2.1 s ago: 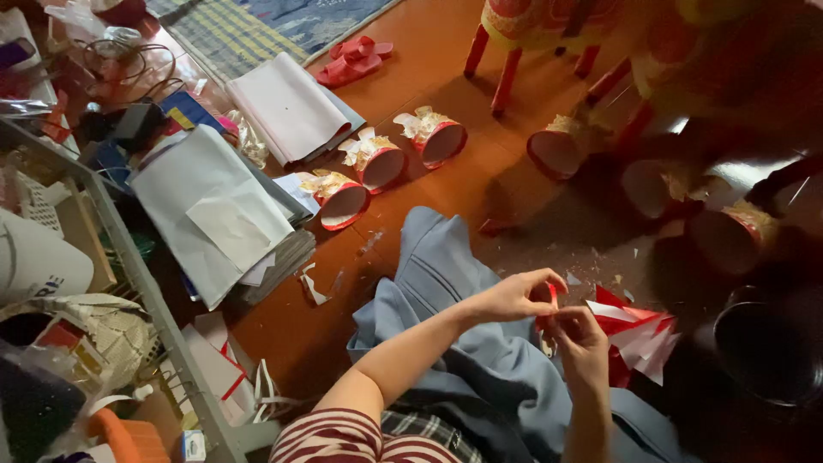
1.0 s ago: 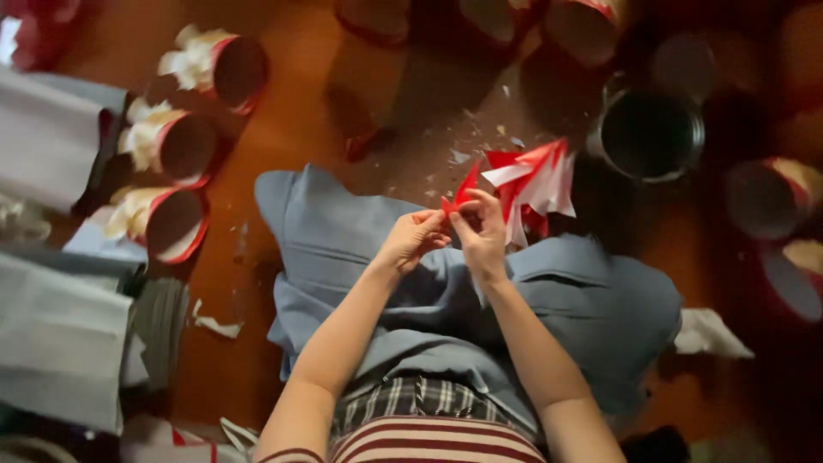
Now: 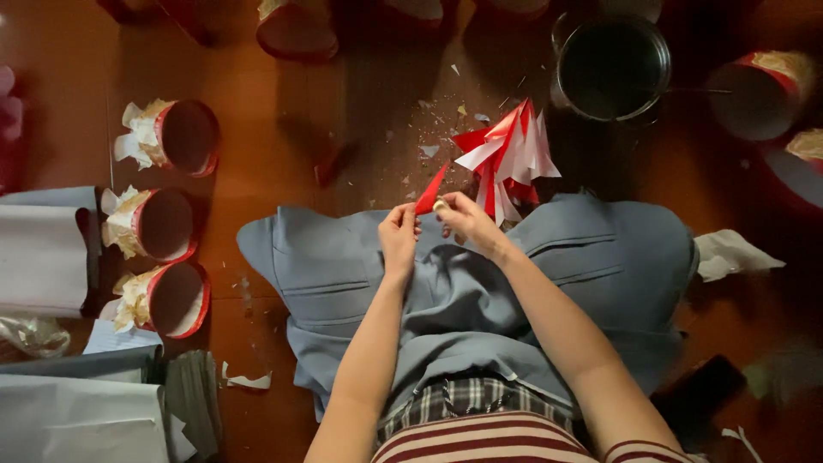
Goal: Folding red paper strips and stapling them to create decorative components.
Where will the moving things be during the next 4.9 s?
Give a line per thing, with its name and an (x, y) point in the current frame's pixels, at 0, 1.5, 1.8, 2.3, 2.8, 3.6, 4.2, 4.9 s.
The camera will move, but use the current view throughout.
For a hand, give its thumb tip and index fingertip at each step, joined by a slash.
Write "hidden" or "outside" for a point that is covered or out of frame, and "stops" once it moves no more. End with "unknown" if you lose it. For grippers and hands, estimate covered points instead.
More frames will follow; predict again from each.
small cream stapler: (441, 207) (486, 191) (482, 202) (497, 199) (474, 253) (477, 265) (453, 236) (482, 250)
red paper piece: (431, 190) (362, 168) stops
red paper piece: hidden hidden (441, 207) (431, 217) (440, 236) (440, 235) (431, 233) (440, 194)
left hand: (411, 205)/(418, 206) (395, 208)/(396, 194) (436, 222)/(440, 194) (421, 232)/(414, 226) (442, 249)/(422, 205) (436, 229)/(437, 228) (432, 237)/(429, 217) (426, 218)/(429, 220)
right hand: (440, 209)/(436, 204) (495, 195)/(495, 174) (474, 222)/(467, 211) (476, 208)/(476, 184) (450, 228)/(449, 216) (446, 231)/(445, 223) (438, 250)/(431, 243) (464, 205)/(470, 190)

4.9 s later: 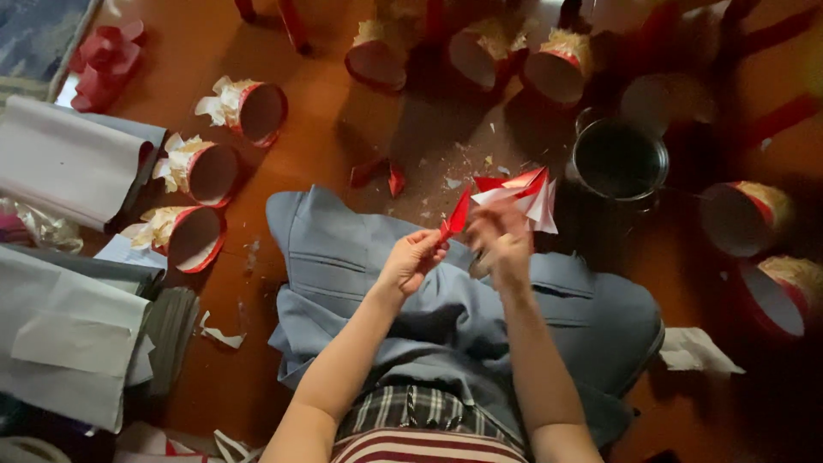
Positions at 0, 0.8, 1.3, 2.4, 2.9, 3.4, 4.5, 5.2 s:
small cream stapler: (480, 261) (449, 245) (451, 237) (487, 238) (479, 250) (477, 256) (469, 225) (486, 226)
red paper piece: (457, 215) (466, 228) (456, 225) (418, 190) stops
red paper piece: hidden hidden hidden (462, 205) (454, 214) (458, 225) (460, 210) (446, 199)
left hand: (438, 233)/(440, 236) (435, 246)/(445, 234) (429, 240)/(434, 232) (465, 230)/(460, 203) (456, 227)/(449, 209) (439, 222)/(445, 223) (444, 215)/(441, 176) (428, 212)/(432, 213)
right hand: (475, 219)/(484, 208) (439, 246)/(452, 250) (443, 237)/(449, 240) (477, 220)/(479, 207) (461, 219)/(466, 216) (481, 216)/(477, 218) (453, 234)/(451, 218) (504, 191)/(479, 191)

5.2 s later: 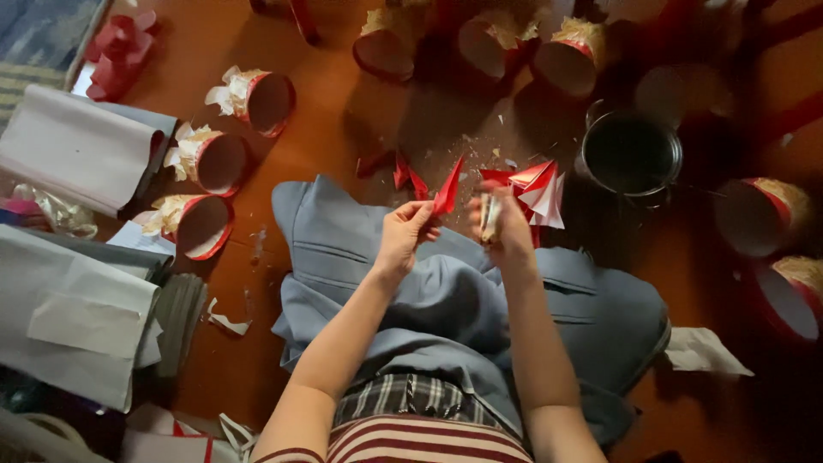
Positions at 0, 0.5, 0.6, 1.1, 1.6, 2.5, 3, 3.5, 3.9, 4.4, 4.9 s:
small cream stapler: (489, 219) (446, 225) (447, 224) (447, 221) (529, 202) (517, 206) (489, 225) (474, 250) (475, 228) (477, 218) (479, 219)
red paper piece: (447, 190) (464, 209) (466, 210) (455, 209) (425, 166) stops
red paper piece: hidden hidden hidden hidden hidden (452, 203) (458, 206) (455, 222) (445, 218) (462, 192) (454, 189)
left hand: (431, 204)/(435, 206) (436, 218)/(440, 212) (431, 221)/(443, 211) (428, 228)/(434, 221) (414, 199)/(403, 175) (472, 219)/(458, 209) (450, 208)/(449, 204) (442, 208)/(447, 219) (451, 217)/(452, 195) (445, 221)/(445, 214) (437, 205)/(439, 207)
right hand: (507, 184)/(483, 184) (437, 232)/(445, 226) (436, 228)/(444, 231) (440, 220)/(445, 229) (508, 205)/(535, 197) (490, 207)/(494, 188) (472, 209)/(478, 205) (465, 215)/(468, 213) (444, 233)/(448, 222) (450, 208)/(460, 196) (493, 202)/(504, 172)

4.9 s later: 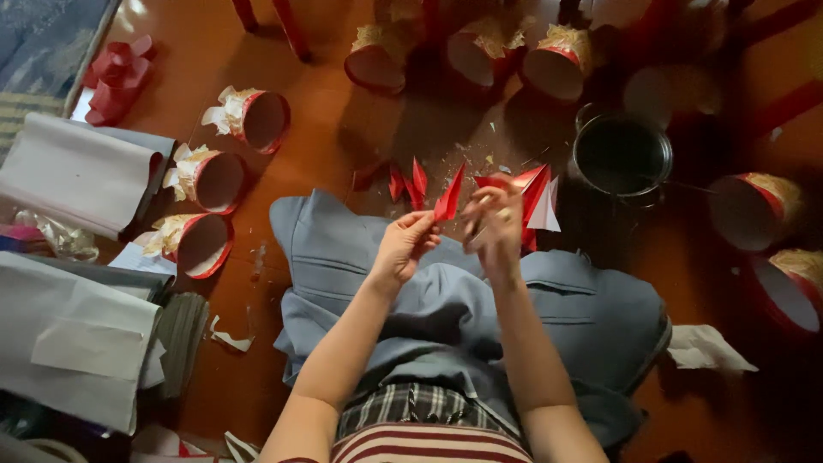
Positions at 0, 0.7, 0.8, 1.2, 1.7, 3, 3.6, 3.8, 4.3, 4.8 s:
small cream stapler: (473, 226) (443, 227) (444, 228) (470, 213) hidden (475, 245) (468, 254) (470, 257) (462, 267) (457, 253)
red paper piece: (449, 197) (459, 214) (461, 215) (419, 197) (377, 189) stops
red paper piece: hidden hidden hidden hidden hidden (453, 217) (444, 233) (439, 227) (428, 232) (427, 233)
left hand: (432, 214)/(435, 216) (427, 227)/(438, 215) (432, 234)/(439, 215) (403, 216)/(406, 211) (452, 225)/(451, 217) (438, 217)/(442, 212) (441, 215)/(440, 220) (438, 211)/(433, 206) (439, 220)/(433, 211) (438, 223)/(437, 206)
right hand: (487, 209)/(496, 179) (436, 229)/(445, 229) (439, 230)/(445, 231) (467, 208)/(463, 204) (516, 233)/(518, 237) (464, 205)/(467, 203) (456, 213)/(453, 213) (459, 214)/(460, 217) (432, 235)/(436, 235) (438, 240)/(433, 228)

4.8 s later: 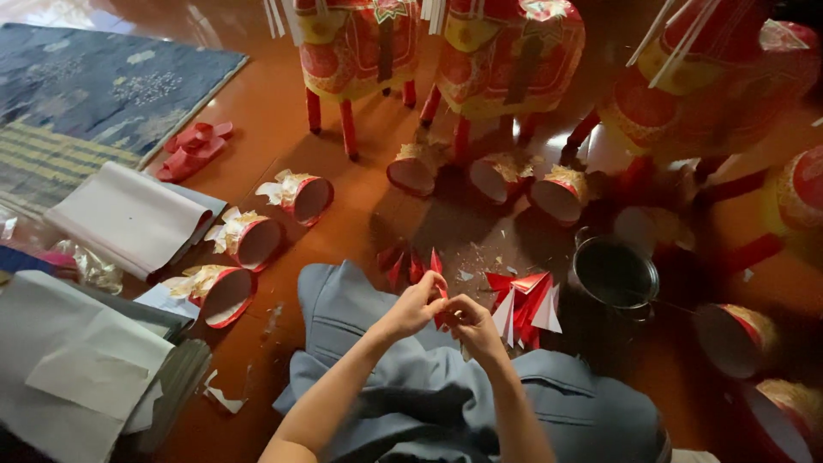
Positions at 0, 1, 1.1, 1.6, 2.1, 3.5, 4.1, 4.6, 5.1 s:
small cream stapler: (463, 337) (476, 315) (471, 313) (473, 301) (456, 321) hidden (490, 341) (478, 343) (475, 349)
red paper piece: (441, 309) (452, 298) (455, 298) (457, 281) (476, 301) (425, 254) hidden hidden hidden
red paper piece: hidden hidden hidden hidden hidden (481, 313) (451, 309) stops
left hand: (449, 305)/(450, 290) (449, 310)/(451, 313) (449, 313)/(451, 314) (441, 299)/(441, 302) (444, 324)/(453, 308) (470, 326)/(481, 315) (458, 311)/(449, 302) (444, 309)/(444, 301) (443, 295)/(444, 302)
right hand: (446, 323)/(443, 310) (449, 310)/(470, 281) (447, 310)/(467, 280) (473, 295)/(475, 285) (449, 321)/(454, 324) (479, 324)/(478, 298) (478, 304)/(475, 303) (473, 301)/(477, 298) (475, 305)/(469, 304)

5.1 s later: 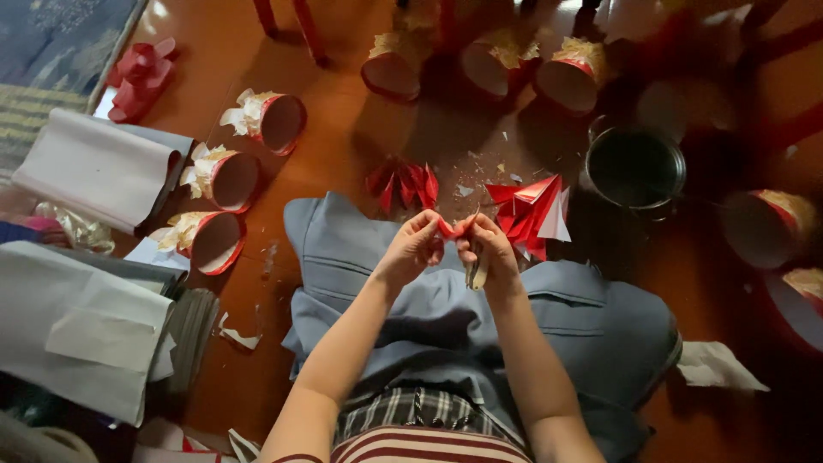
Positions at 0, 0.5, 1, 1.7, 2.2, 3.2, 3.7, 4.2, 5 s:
small cream stapler: (477, 270) (469, 271) (471, 258) (472, 239) (462, 226) (453, 235) (524, 245) (492, 229) (484, 266)
red paper piece: (451, 229) (443, 229) (444, 221) (456, 219) (446, 202) (463, 223) hidden hidden hidden
red paper piece: hidden hidden hidden hidden hidden hidden (518, 216) (482, 204) (465, 226)
left hand: (438, 218)/(440, 225) (446, 227)/(446, 205) (439, 233)/(448, 208) (449, 222)/(451, 228) (424, 217)/(429, 218) (436, 236)/(437, 236) (502, 222)/(488, 209) (473, 215)/(473, 188) (446, 216)/(451, 219)
right hand: (474, 224)/(468, 223) (449, 240)/(452, 235) (451, 251)/(443, 235) (447, 235)/(460, 197) (460, 230)/(465, 212) (446, 237)/(451, 239) (542, 206)/(543, 214) (487, 225)/(482, 196) (479, 222)/(474, 221)

